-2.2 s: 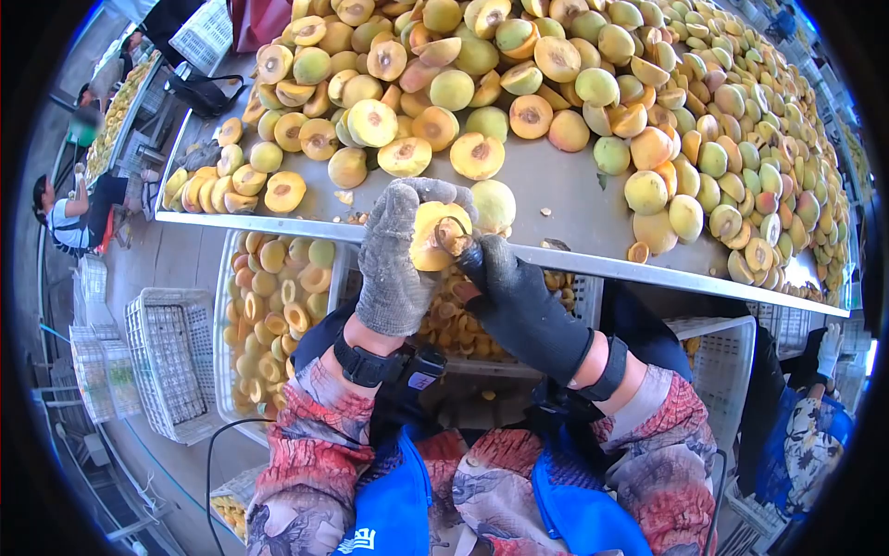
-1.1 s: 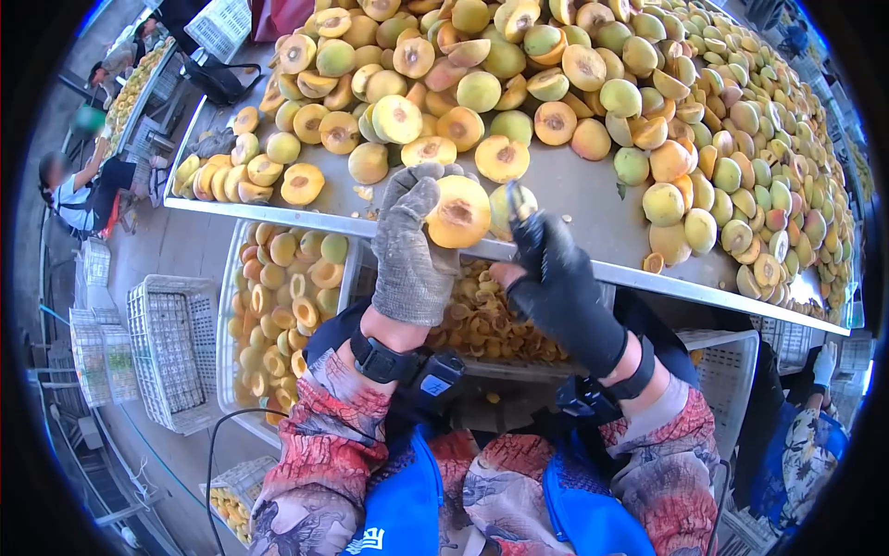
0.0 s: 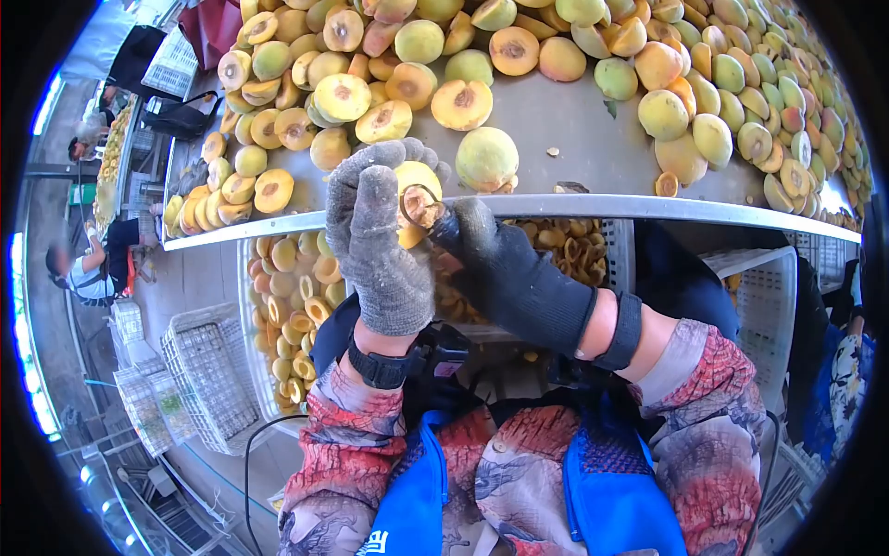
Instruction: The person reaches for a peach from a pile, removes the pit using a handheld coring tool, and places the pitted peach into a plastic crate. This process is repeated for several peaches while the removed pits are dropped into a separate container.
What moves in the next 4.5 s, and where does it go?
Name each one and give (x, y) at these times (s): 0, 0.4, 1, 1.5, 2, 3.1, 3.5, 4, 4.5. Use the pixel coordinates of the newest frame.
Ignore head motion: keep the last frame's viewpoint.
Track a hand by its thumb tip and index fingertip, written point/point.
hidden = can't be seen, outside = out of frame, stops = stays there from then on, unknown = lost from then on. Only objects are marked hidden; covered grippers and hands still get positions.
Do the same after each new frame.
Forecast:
black-handled coring tool: (442, 227) (447, 241) (463, 263) (464, 280) (457, 289) (468, 263) (500, 275) (484, 273) (482, 272)
yellow peach half: (415, 200) (422, 197) (406, 217) (425, 211) (436, 227) (417, 207) (240, 277) hidden hidden
left hand: (359, 180)/(395, 154) (393, 187)/(405, 162) (451, 207)/(424, 184) (473, 218)/(466, 194) (469, 219)/(471, 201) (361, 162)/(423, 149) (182, 279)/(223, 235) (315, 381)/(302, 380) (326, 389)/(315, 385)
right hand: (449, 260)/(426, 225) (459, 308)/(434, 227) (448, 314)/(438, 262) (446, 336)/(436, 283) (448, 352)/(461, 322) (481, 291)/(465, 239) (519, 284)/(498, 271) (504, 291)/(480, 259) (497, 293)/(478, 258)

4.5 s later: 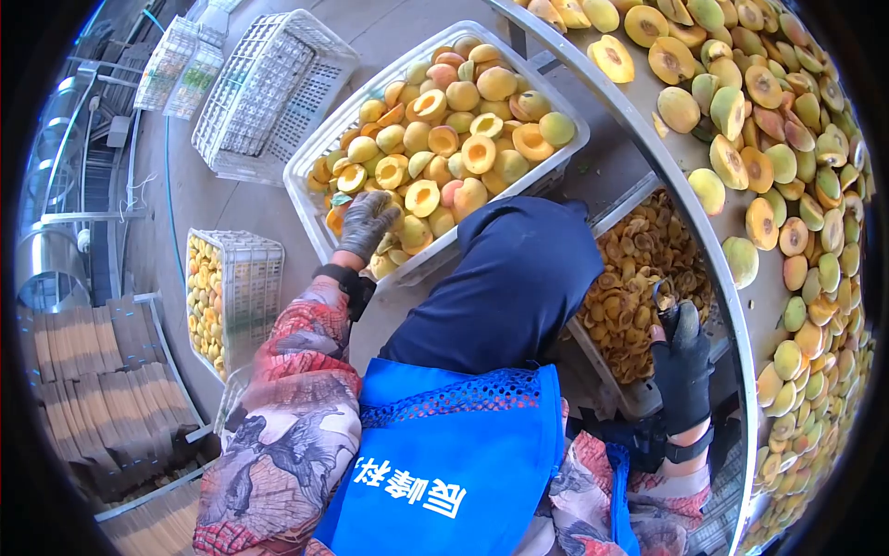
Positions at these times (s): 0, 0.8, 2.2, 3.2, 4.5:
black-handled coring tool: (668, 313) (664, 310) (675, 316) (736, 299) (682, 321)
yellow peach half: (611, 58) (611, 58) (618, 73) (781, 297) (764, 314)
left hand: (395, 215)/(385, 199) (399, 224)/(400, 203) (612, 70)/(616, 41) (793, 265)/(779, 251) (766, 318)/(763, 295)
right hand: (659, 334)/(678, 304) (657, 327)/(677, 300) (665, 337)/(685, 319) (716, 322)/(735, 303) (652, 346)/(685, 310)

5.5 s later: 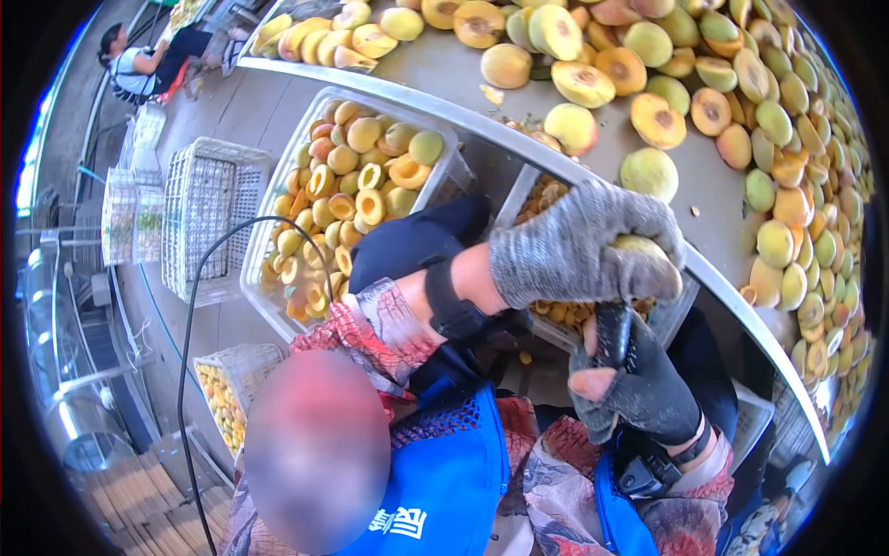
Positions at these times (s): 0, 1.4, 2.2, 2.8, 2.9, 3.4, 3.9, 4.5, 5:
black-handled coring tool: (613, 331) (590, 266) (584, 271) (585, 267) (585, 268) (598, 273) (607, 270) (589, 273) (640, 268)
left hand: (670, 296)/(672, 268) (294, 283)/(290, 285) (331, 331)/(322, 322) (343, 348)/(339, 336) (344, 347)/(339, 335) (348, 337)/(345, 328) (354, 340)/(355, 333) (330, 342)/(327, 338) (602, 155)/(576, 101)
right hand: (577, 384)/(588, 352) (592, 290)/(597, 251) (584, 292)/(589, 255) (582, 287)/(588, 253) (582, 287)/(589, 254) (593, 293)/(601, 258) (595, 290)/(608, 253) (587, 300)/(603, 265) (635, 297)/(654, 261)

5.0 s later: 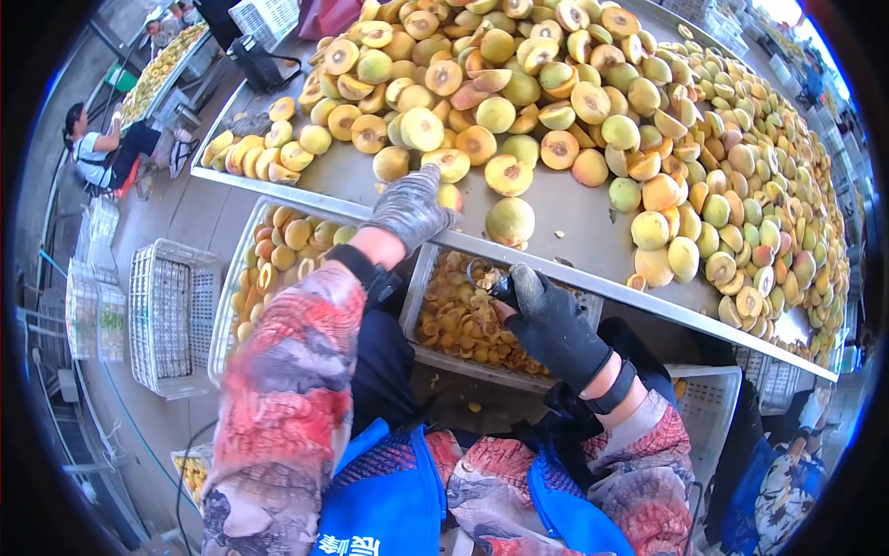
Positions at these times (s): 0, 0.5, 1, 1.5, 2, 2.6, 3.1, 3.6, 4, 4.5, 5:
black-handled coring tool: (503, 288) (511, 263) (500, 259) (487, 276) (481, 295) (477, 315) (476, 322) (478, 320) (477, 319) (478, 331) (486, 330)
red-blushed peach half: (447, 202) (463, 192) (476, 240) (467, 254) (475, 249) (479, 280) (478, 290) (481, 284) (479, 282) (486, 301) (490, 302)
left hand: (459, 216)/(436, 181) (435, 165)/(475, 168) (491, 220)/(486, 208) (490, 242)/(488, 227) (486, 224)/(499, 232) (499, 259)/(497, 262) (501, 273)/(494, 276) (502, 262)/(494, 266) (501, 256)/(494, 265) (507, 285)/(500, 286) (503, 281)/(507, 282)
right hand: (506, 311)/(512, 280) (493, 299)/(510, 255) (494, 290)/(503, 255) (482, 312)/(477, 280) (475, 332)/(480, 290) (463, 348)/(476, 301) (458, 354)/(469, 311) (458, 351)/(468, 311) (461, 350)/(471, 303) (458, 364)/(465, 334) (473, 370)/(481, 353)

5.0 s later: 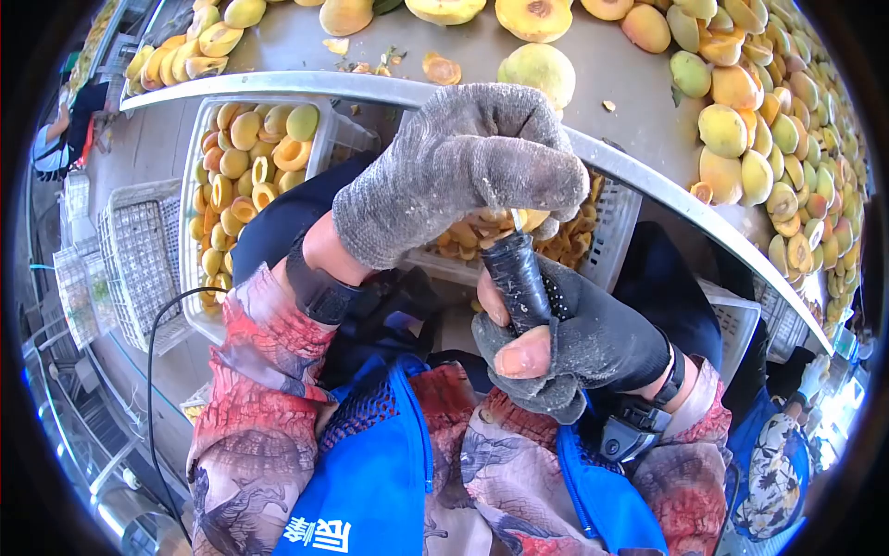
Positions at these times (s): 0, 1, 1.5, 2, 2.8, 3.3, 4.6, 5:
black-handled coring tool: (517, 277) (489, 216) (515, 223) (484, 221) (480, 214) (499, 196) (541, 126) (515, 146)
red-blushed peach half: (520, 215) (417, 108) (196, 273) hidden hidden hidden hidden hidden
yellow-green peach half: (446, 8) (446, 8) (446, 8) (446, 8) (446, 8) (446, 8) (506, 82) (506, 101)
left hand: (561, 191)/(559, 186) (364, 11)/(427, 26) (206, 274)/(209, 271) (269, 329)/(262, 330) (282, 328)/(277, 328) (241, 79)/(229, 85) (512, 77)/(507, 37) (476, 28)/(519, 37)
right hand: (496, 366)/(506, 314) (498, 234)/(498, 199) (513, 247)/(514, 193) (484, 241)/(481, 189) (480, 240)/(478, 196) (528, 212)/(519, 192) (539, 181)/(551, 131) (515, 197)/(510, 131)

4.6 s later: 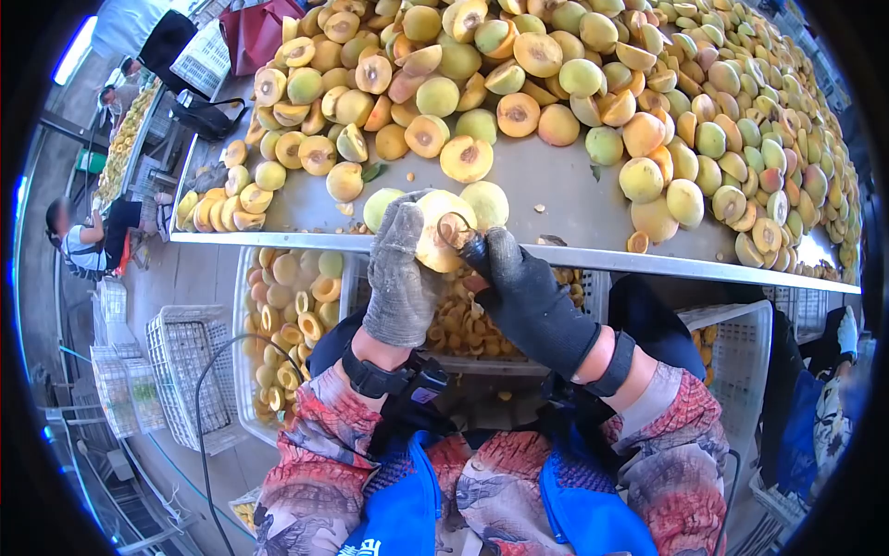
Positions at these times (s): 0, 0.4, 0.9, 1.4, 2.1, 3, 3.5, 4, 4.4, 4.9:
black-handled coring tool: (472, 250) (463, 266) (458, 287) (460, 307) (458, 311) (457, 323) (458, 326) (459, 335) (459, 340) (467, 362)
yellow-green peach half: (443, 229) (439, 246) (439, 262) (444, 271) (442, 270) (429, 268) (432, 268) (438, 272) (442, 281) (458, 306)
left hand: (444, 227)/(434, 203) (408, 212)/(438, 203) (406, 226)/(443, 221) (432, 239)/(458, 232) (442, 241)/(460, 237) (452, 263)/(452, 240) (458, 267)/(454, 244) (465, 271)/(459, 249) (469, 290)/(471, 269) (480, 332)/(491, 305)
right hand: (480, 285)/(479, 251) (472, 298)/(457, 258) (463, 321)/(448, 271) (456, 344)/(455, 292) (446, 351)/(448, 303) (441, 364)/(440, 307) (439, 358)/(438, 303) (438, 367)/(437, 319) (444, 377)/(445, 330) (447, 406)/(447, 376)

